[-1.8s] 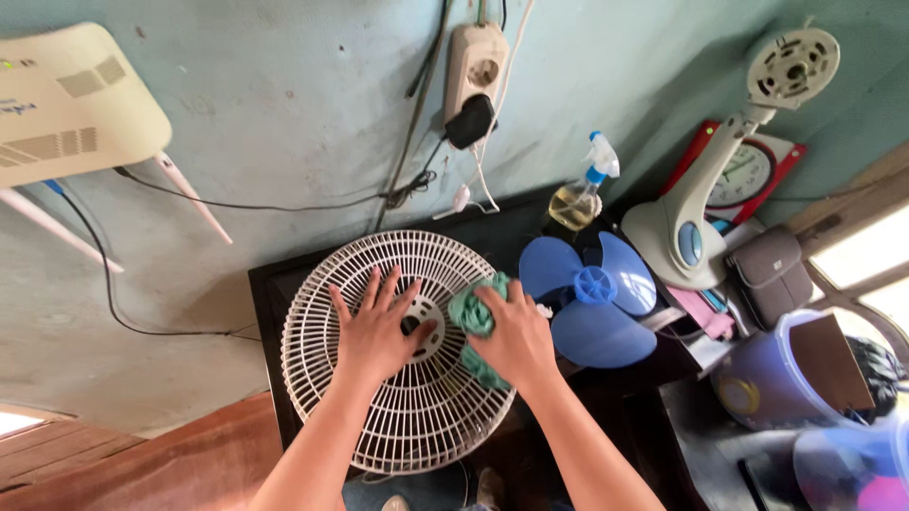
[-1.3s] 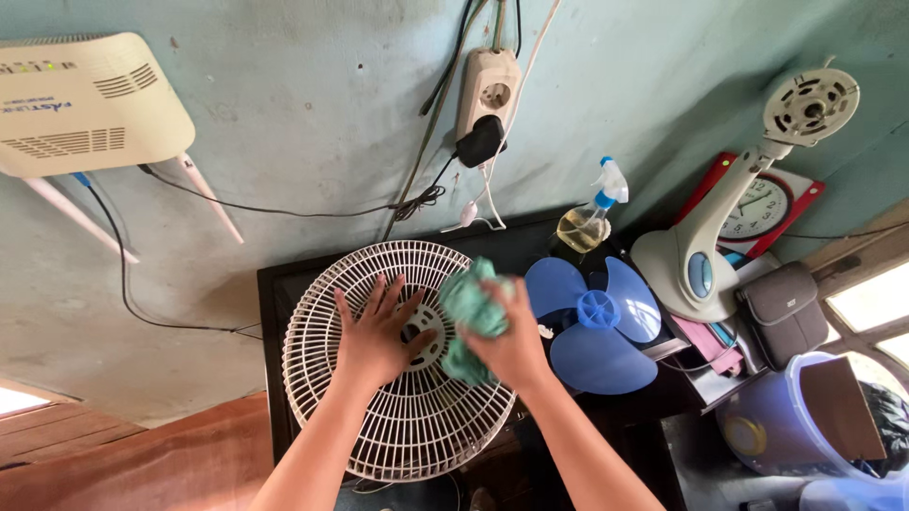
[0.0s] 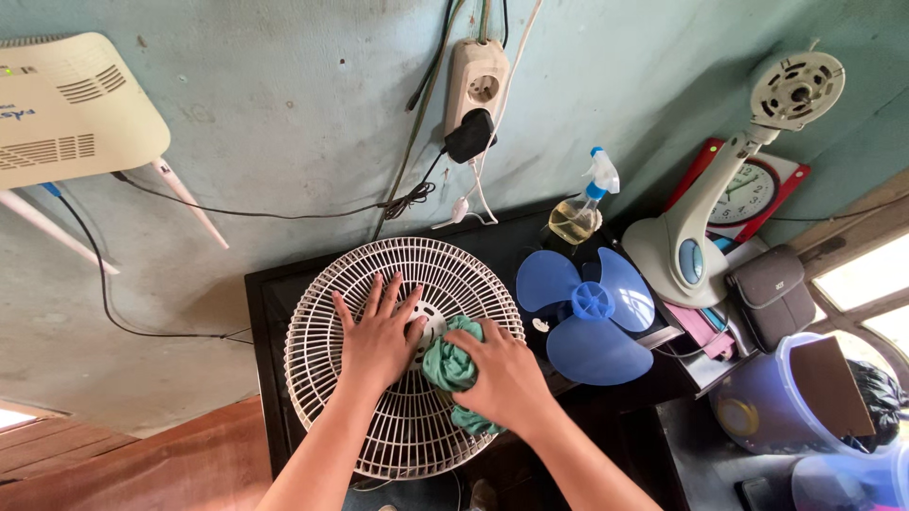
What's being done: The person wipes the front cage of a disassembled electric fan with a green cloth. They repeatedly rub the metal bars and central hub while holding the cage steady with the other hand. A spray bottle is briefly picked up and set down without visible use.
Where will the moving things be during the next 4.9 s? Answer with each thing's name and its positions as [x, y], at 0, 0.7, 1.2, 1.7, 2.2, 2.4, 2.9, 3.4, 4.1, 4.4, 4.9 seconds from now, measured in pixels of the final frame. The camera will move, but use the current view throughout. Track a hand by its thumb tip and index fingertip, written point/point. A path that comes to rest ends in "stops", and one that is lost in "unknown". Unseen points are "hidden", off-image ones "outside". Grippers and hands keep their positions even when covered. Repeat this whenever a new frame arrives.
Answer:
white round fan cage: [406, 352] [410, 353] [419, 352] [422, 349] [418, 346] [418, 346] [415, 346] [409, 348] [417, 345] [421, 347] [426, 349]
green cloth: [462, 369] [484, 357] [497, 351] [501, 349] [500, 363] [505, 371] [496, 385] [489, 370] [515, 304] [501, 338] [500, 335]
left hand: [420, 319]/[418, 288] [427, 320]/[420, 287] [444, 323]/[425, 284] [445, 320]/[425, 281] [440, 316]/[422, 280] [440, 318]/[423, 282] [439, 320]/[423, 283] [434, 320]/[418, 284] [443, 318]/[422, 283] stops
right hand: [460, 395]/[450, 336] [485, 380]/[467, 326] [500, 373]/[482, 326] [505, 369]/[491, 321] [494, 387]/[492, 340] [501, 388]/[500, 340] [485, 402]/[502, 346] [476, 370]/[492, 328] [500, 298]/[516, 264] [483, 373]/[464, 321] [473, 358]/[468, 313]

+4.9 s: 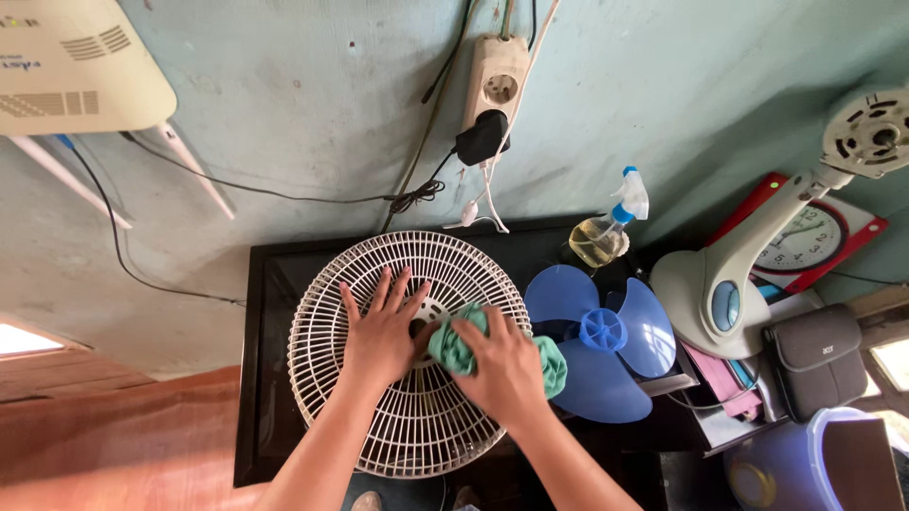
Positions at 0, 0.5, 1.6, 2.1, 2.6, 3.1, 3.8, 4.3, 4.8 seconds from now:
white round fan cage: [412, 349] [411, 349] [413, 344] [413, 343] [412, 346] [415, 344] [408, 346] [399, 350] [383, 346]
green cloth: [487, 351] [509, 318] [501, 309] [489, 369] [498, 314] [499, 318] [474, 396] [477, 328] [431, 367]
left hand: [440, 325]/[425, 282] [436, 324]/[425, 282] [438, 321]/[425, 276] [439, 319]/[426, 273] [437, 324]/[424, 277] [440, 320]/[426, 274] [427, 333]/[424, 284] [403, 322]/[411, 283] [389, 317]/[395, 281]
right hand: [455, 369]/[458, 322] [488, 330]/[498, 282] [476, 324]/[471, 281] [470, 411]/[451, 363] [458, 343]/[460, 283] [467, 341]/[459, 300] [443, 413]/[436, 364] [441, 338]/[446, 294] [390, 407]/[384, 360]

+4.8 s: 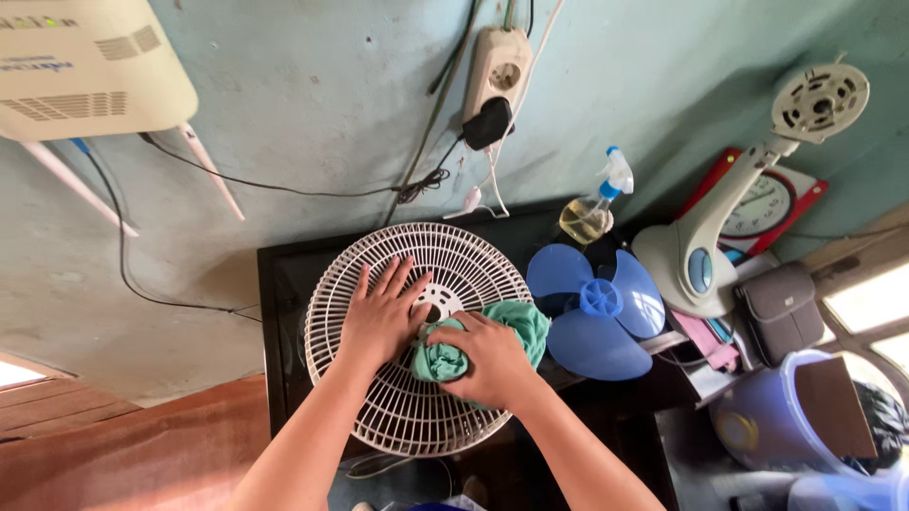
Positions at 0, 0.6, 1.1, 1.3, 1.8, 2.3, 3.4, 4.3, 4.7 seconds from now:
white round fan cage: [423, 334] [414, 340] [402, 331] [400, 328] [398, 324] [400, 324] [404, 318] [392, 307] [392, 311]
green cloth: [479, 343] [501, 303] [494, 302] [481, 294] [478, 316] [483, 291] [502, 291] [500, 361] [486, 360]
left hand: [428, 305]/[426, 271] [373, 272]/[324, 248] [356, 266]/[307, 249] [356, 258]/[316, 235] [428, 299]/[421, 266] [428, 299]/[422, 266] [435, 291]/[419, 259] [424, 286]/[413, 254] [425, 288]/[415, 257]
right hand: [446, 386]/[434, 342] [482, 306]/[490, 268] [475, 294]/[486, 257] [465, 288]/[477, 252] [458, 343]/[452, 300] [463, 300]/[462, 258] [486, 299]/[486, 260] [490, 385]/[498, 339] [481, 382]/[491, 337]

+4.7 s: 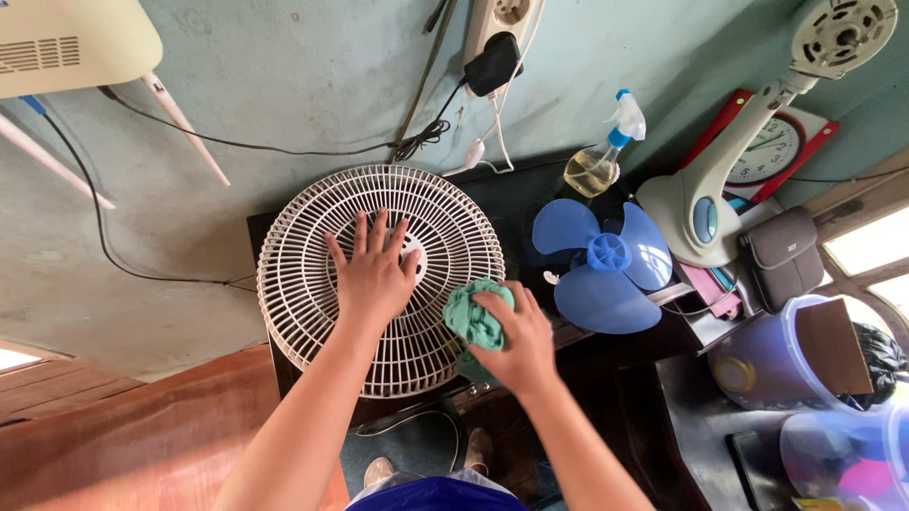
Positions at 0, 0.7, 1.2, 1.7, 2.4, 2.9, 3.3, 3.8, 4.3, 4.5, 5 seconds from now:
green cloth: [480, 321] [476, 292] [470, 219] [474, 250] [470, 263] [460, 218] [480, 270] [463, 233] [454, 222] [466, 244] [480, 269]
right hand: [476, 343]/[485, 297] [438, 308]/[443, 265] [440, 217]/[439, 183] [445, 269]/[438, 234] [450, 278]/[441, 237] [432, 217]/[434, 180] [455, 289]/[440, 255] [439, 237]/[432, 201] [428, 225]/[426, 185] [432, 261]/[433, 221] [457, 277]/[457, 242]

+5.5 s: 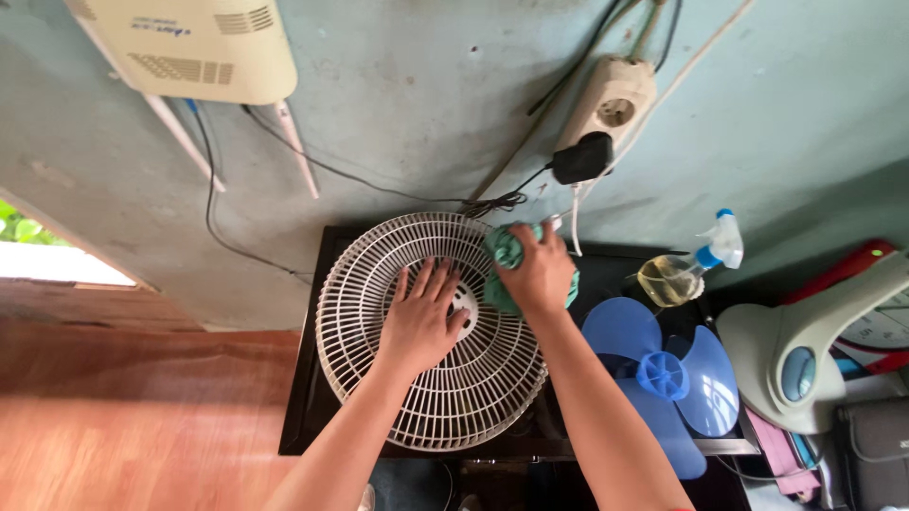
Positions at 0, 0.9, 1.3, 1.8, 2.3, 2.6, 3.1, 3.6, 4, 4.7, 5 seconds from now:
green cloth: [520, 265] [497, 355] [528, 332] [546, 320] [543, 330] [532, 342] [539, 350] [537, 349] [545, 322] [540, 348] [545, 311]
left hand: [466, 309]/[454, 269] [462, 305]/[456, 264] [466, 304]/[459, 263] [467, 304]/[459, 263] [476, 307]/[467, 266] [487, 293]/[474, 257] [485, 295]/[476, 258] [483, 295]/[476, 257] [483, 294]/[475, 258] [486, 293]/[476, 256] [491, 311]/[470, 261]
right hand: [499, 261]/[512, 228] [466, 369]/[477, 326] [507, 322]/[536, 295] [520, 326]/[548, 282] [528, 356]/[540, 303] [520, 368]/[525, 317] [531, 378]/[532, 326] [531, 376]/[529, 325] [539, 349]/[539, 305] [534, 374]/[530, 325] [535, 337]/[541, 292]

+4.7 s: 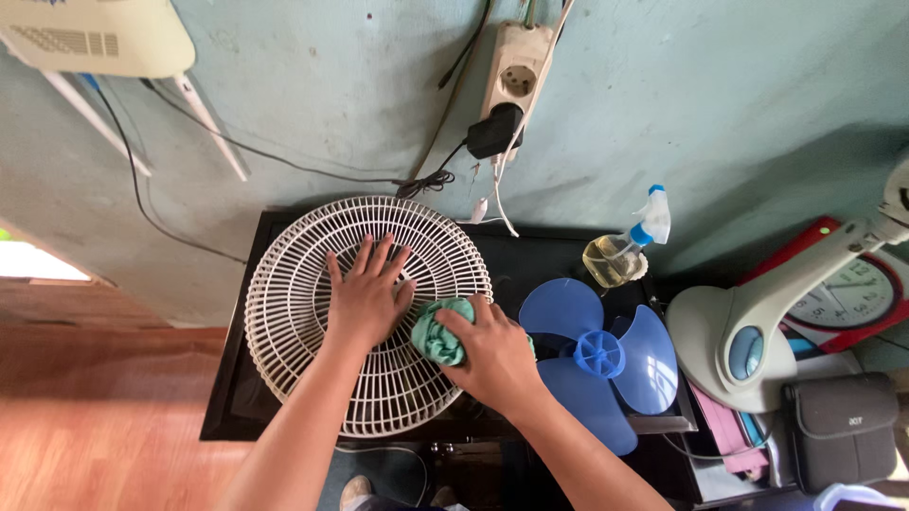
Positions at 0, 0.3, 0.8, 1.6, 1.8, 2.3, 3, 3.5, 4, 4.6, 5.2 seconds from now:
white round fan cage: [369, 314] [366, 315] [358, 325] [347, 323] [354, 325] [343, 321] [337, 318] [338, 317] [339, 314] [342, 310] [348, 320]
green cloth: [453, 334] [464, 298] [447, 275] [446, 283] [444, 291] [442, 288] [418, 309] [417, 311] [430, 288] [397, 311] [435, 301]
left hand: [411, 281]/[405, 244] [416, 299]/[399, 249] [358, 329]/[353, 268] [339, 330]/[321, 298] [354, 291]/[357, 246] [331, 311]/[303, 261] [353, 293]/[361, 254] [350, 296]/[364, 257] [352, 289]/[362, 254] [364, 284]/[362, 248] [379, 286]/[374, 251]
right hand: [448, 360]/[442, 310] [454, 324]/[460, 279] [431, 297]/[444, 252] [430, 294]/[440, 250] [425, 304]/[441, 261] [423, 299]/[437, 258] [394, 335]/[409, 286] [394, 336]/[410, 286] [412, 308]/[431, 267] [378, 354]/[385, 288] [427, 333]/[431, 285]

